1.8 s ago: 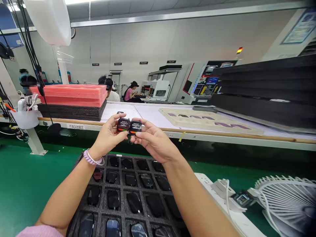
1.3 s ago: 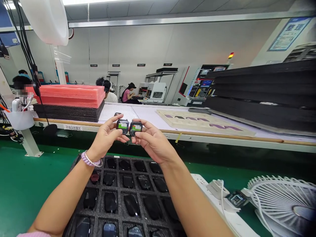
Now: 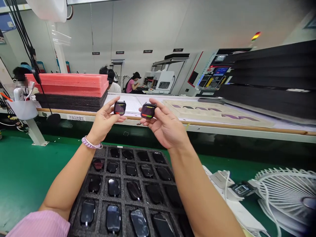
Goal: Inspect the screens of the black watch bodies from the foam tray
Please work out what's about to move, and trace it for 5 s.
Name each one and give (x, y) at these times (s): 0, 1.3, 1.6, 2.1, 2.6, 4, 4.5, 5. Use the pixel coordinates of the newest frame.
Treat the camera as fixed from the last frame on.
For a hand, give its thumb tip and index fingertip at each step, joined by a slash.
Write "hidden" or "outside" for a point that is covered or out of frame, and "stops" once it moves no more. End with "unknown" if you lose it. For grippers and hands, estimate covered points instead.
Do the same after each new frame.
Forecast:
black watch body: (119, 108) (112, 105) (113, 104) (113, 105) (119, 109) (122, 111) (115, 107) (107, 102)
black watch body: (148, 111) (158, 109) (157, 109) (154, 110) (150, 112) (152, 114) hidden hidden
left hand: (122, 116)/(120, 97) (118, 112)/(111, 92) (119, 112)/(112, 92) (119, 114)/(114, 93) (126, 117)/(121, 99) (124, 112)/(123, 101) unknown
right hand: (153, 108)/(149, 100) (157, 119)/(158, 100) (156, 119)/(156, 100) (152, 118)/(153, 102) (149, 122)/(149, 104) (153, 115)/(153, 103) unknown

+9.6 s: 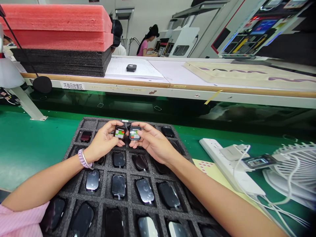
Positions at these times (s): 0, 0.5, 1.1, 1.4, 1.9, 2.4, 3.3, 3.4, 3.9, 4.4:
black watch body: (119, 133) (118, 134) (118, 132) (118, 130) (119, 130) (118, 130) (114, 129) (114, 129) (116, 130) (117, 131)
left hand: (121, 140)/(122, 126) (124, 134)/(120, 127) (119, 138)/(120, 124) (119, 138)/(120, 123) (116, 130)/(119, 122) (114, 127)/(119, 122) (119, 136)/(118, 120) (119, 136)/(117, 121) (121, 138)/(119, 122) (123, 138)/(120, 122)
right hand: (136, 132)/(132, 126) (135, 138)/(132, 126) (136, 134)/(132, 126) (138, 141)/(133, 126) (138, 141)/(133, 125) (134, 134)/(135, 127) (133, 140)/(132, 125) stops

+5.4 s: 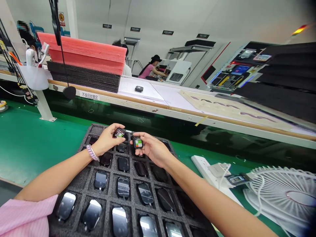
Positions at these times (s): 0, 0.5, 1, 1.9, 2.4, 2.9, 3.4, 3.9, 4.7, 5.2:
black watch body: (119, 134) (96, 126) (97, 127) stops
black watch body: (138, 142) (117, 133) (108, 131) stops
black watch body: hidden hidden (123, 135) (126, 129) (124, 135) stops
black watch body: hidden hidden (135, 139) (138, 133) (135, 138) (137, 138) (139, 139) stops
left hand: (125, 139)/(124, 128) (98, 132)/(99, 123) (104, 130)/(105, 121) (132, 132)/(129, 132) (127, 140)/(128, 132) (128, 138)/(127, 129) (128, 138)/(128, 130) stops
right hand: (137, 137)/(133, 135) (115, 139)/(113, 127) (122, 127)/(121, 122) (136, 133)/(136, 132) (136, 140)/(129, 134) (139, 142)/(132, 132) (141, 143)/(133, 133) stops

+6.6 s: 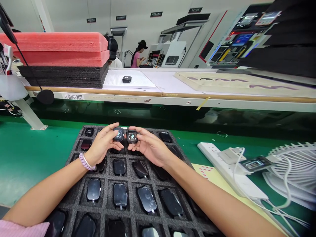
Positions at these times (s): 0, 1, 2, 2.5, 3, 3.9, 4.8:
left hand: (120, 131)/(119, 124) (123, 140)/(122, 131) (122, 143)/(123, 130) (125, 140)/(122, 132) (123, 141)/(122, 131) (124, 143)/(122, 127) (124, 143)/(124, 127)
right hand: (135, 136)/(130, 129) (132, 141)/(130, 132) (134, 146)/(130, 132) (134, 141)/(129, 133) (134, 143)/(129, 132) (133, 146)/(130, 131) (134, 146)/(131, 131)

